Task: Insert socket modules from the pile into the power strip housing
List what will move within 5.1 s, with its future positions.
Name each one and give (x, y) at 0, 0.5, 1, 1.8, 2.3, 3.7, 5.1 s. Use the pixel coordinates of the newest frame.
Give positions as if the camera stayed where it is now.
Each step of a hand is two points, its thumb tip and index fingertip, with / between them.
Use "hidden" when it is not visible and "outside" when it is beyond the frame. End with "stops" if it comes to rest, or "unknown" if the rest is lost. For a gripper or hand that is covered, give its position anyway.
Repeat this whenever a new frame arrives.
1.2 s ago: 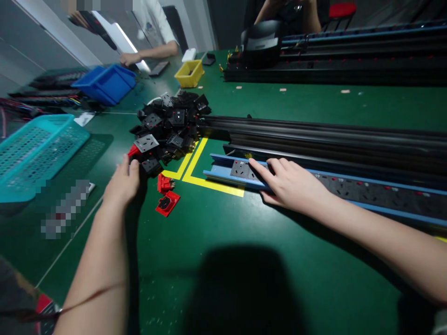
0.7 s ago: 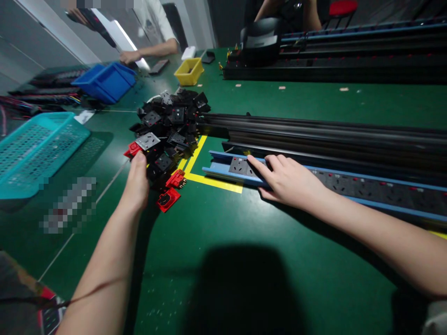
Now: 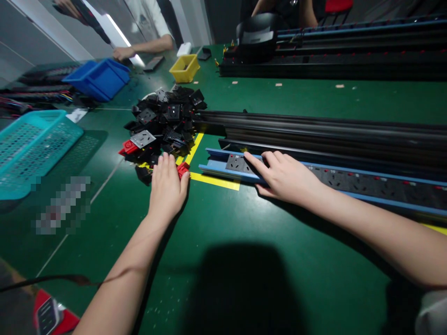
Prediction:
red socket module: (183, 169) (189, 151) (192, 150) (187, 153) (187, 153) (189, 157) (200, 155)
left hand: (187, 173)/(173, 155) (191, 156)/(187, 151) (196, 154)/(189, 148) (231, 163)/(228, 166) (232, 163)/(232, 166) (198, 155)/(186, 148) (202, 154)/(196, 153)

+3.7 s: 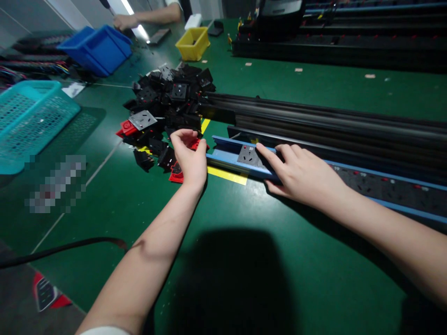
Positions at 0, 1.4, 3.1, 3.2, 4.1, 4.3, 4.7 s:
red socket module: (193, 144) (205, 143) (204, 142) (206, 143) (222, 149) (232, 151) (233, 152)
left hand: (203, 143)/(190, 134) (207, 142)/(201, 141) (186, 125)/(202, 135) unknown

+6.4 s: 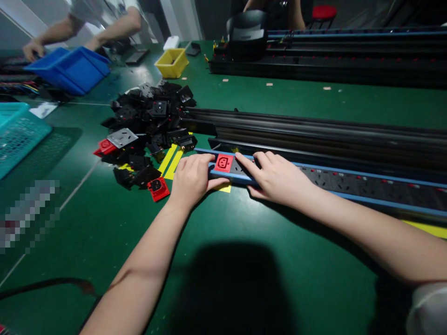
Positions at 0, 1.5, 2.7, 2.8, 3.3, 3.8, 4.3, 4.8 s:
black socket module: hidden hidden (182, 153) (180, 155) (179, 151) (188, 156) (189, 157) (192, 156)
left hand: (225, 178)/(213, 158) (184, 149)/(183, 135) (197, 154)/(182, 134) (196, 153)/(181, 134) (178, 144)/(175, 135) (180, 147)/(186, 143) (181, 148)/(187, 145) (184, 147)/(194, 144)

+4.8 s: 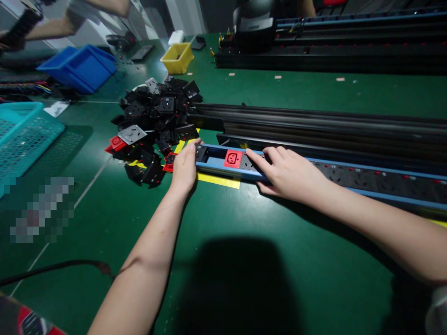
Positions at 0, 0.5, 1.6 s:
black socket module: (200, 153) (204, 154) (210, 155)
left hand: (193, 144)/(202, 140) (198, 147)/(202, 141) (207, 149)/(196, 159)

